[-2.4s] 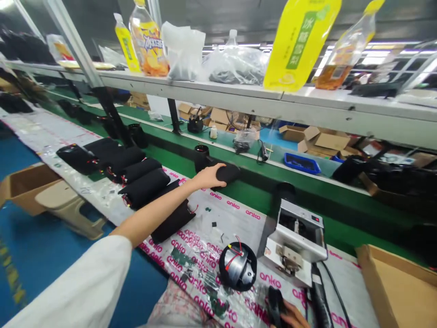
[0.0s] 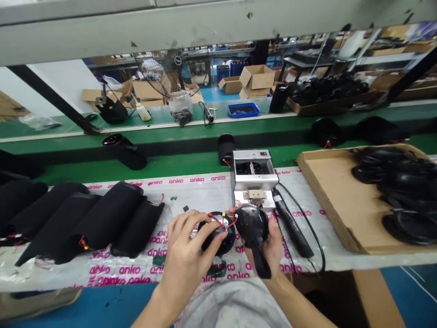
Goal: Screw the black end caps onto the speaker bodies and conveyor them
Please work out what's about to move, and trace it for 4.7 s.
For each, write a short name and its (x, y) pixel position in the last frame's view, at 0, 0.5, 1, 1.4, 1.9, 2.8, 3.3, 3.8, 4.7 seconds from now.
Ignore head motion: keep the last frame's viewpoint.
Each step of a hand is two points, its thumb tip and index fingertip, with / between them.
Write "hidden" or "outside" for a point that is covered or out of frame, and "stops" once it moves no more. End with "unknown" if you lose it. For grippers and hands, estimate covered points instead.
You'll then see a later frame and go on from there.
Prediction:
black cylindrical speaker body: (217, 233) (219, 233) (218, 233) (219, 232) (220, 232) (217, 236) (219, 236) (215, 235) (215, 242)
black end cap with strap: (252, 225) (244, 209) (248, 211) (250, 214) (246, 215) (247, 218) (251, 218) (249, 221) (221, 238)
left hand: (217, 228)/(218, 228) (228, 223)/(229, 221) (226, 224)/(228, 228) (224, 223)/(231, 224) (230, 222)/(231, 231) (227, 225)/(228, 224) (228, 225)/(232, 228) (225, 228)/(226, 227) (190, 226)/(206, 215)
right hand: (268, 213)/(239, 210) (261, 198)/(232, 195) (264, 204)/(237, 193) (270, 216)/(237, 194) (258, 224)/(231, 200) (264, 210)/(233, 199) (266, 210)/(238, 201) (261, 223)/(237, 197) (205, 264)/(220, 211)

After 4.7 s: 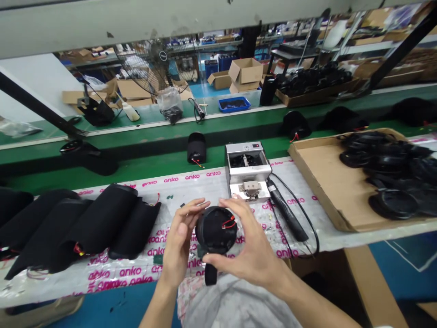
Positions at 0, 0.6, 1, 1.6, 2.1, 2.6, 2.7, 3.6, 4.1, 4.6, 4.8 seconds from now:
black end cap with strap: (218, 230) (213, 232) (213, 230) (223, 229) (228, 226) (234, 222) (229, 226) (214, 231) (210, 231) (211, 234) (213, 226)
left hand: (187, 222)/(202, 209) (199, 216)/(213, 212) (199, 215)/(207, 203) (199, 211)/(206, 215) (222, 220)/(226, 220) (215, 221)/(223, 223) (214, 224)/(222, 222) (196, 217)/(215, 208) (195, 228)/(206, 211) (193, 252)/(195, 226) (201, 246)/(197, 218)
right hand: (204, 257)/(216, 203) (228, 225)/(222, 205) (227, 223)/(225, 207) (226, 246)/(228, 204) unknown

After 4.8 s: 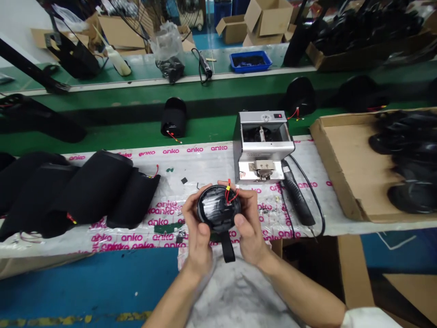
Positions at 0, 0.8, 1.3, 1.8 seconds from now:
black cylindrical speaker body: (218, 212) (222, 216) (223, 219) (225, 219)
black end cap with strap: (218, 208) (222, 212) (223, 215) (225, 215)
left hand: (204, 228)/(200, 197) (217, 242)/(212, 191) (198, 203)/(212, 195) (201, 202)/(226, 191)
right hand: (234, 218)/(232, 194) (237, 219)/(232, 195) (238, 222)/(234, 196) (242, 221)/(240, 195)

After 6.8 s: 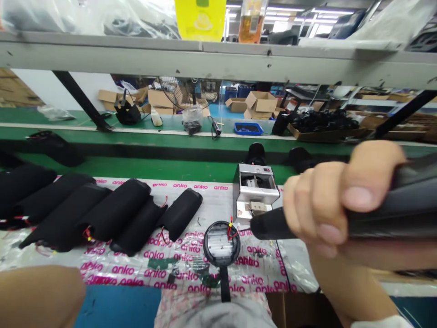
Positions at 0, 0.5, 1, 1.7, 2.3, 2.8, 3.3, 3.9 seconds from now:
black end cap with strap: (222, 243) (222, 243) (224, 243) (225, 243) (225, 243) (222, 242) (218, 246) (212, 245)
black electric screwdriver: hidden (267, 192) (229, 202) (179, 215) (198, 205) (378, 217) (362, 170) (332, 177)

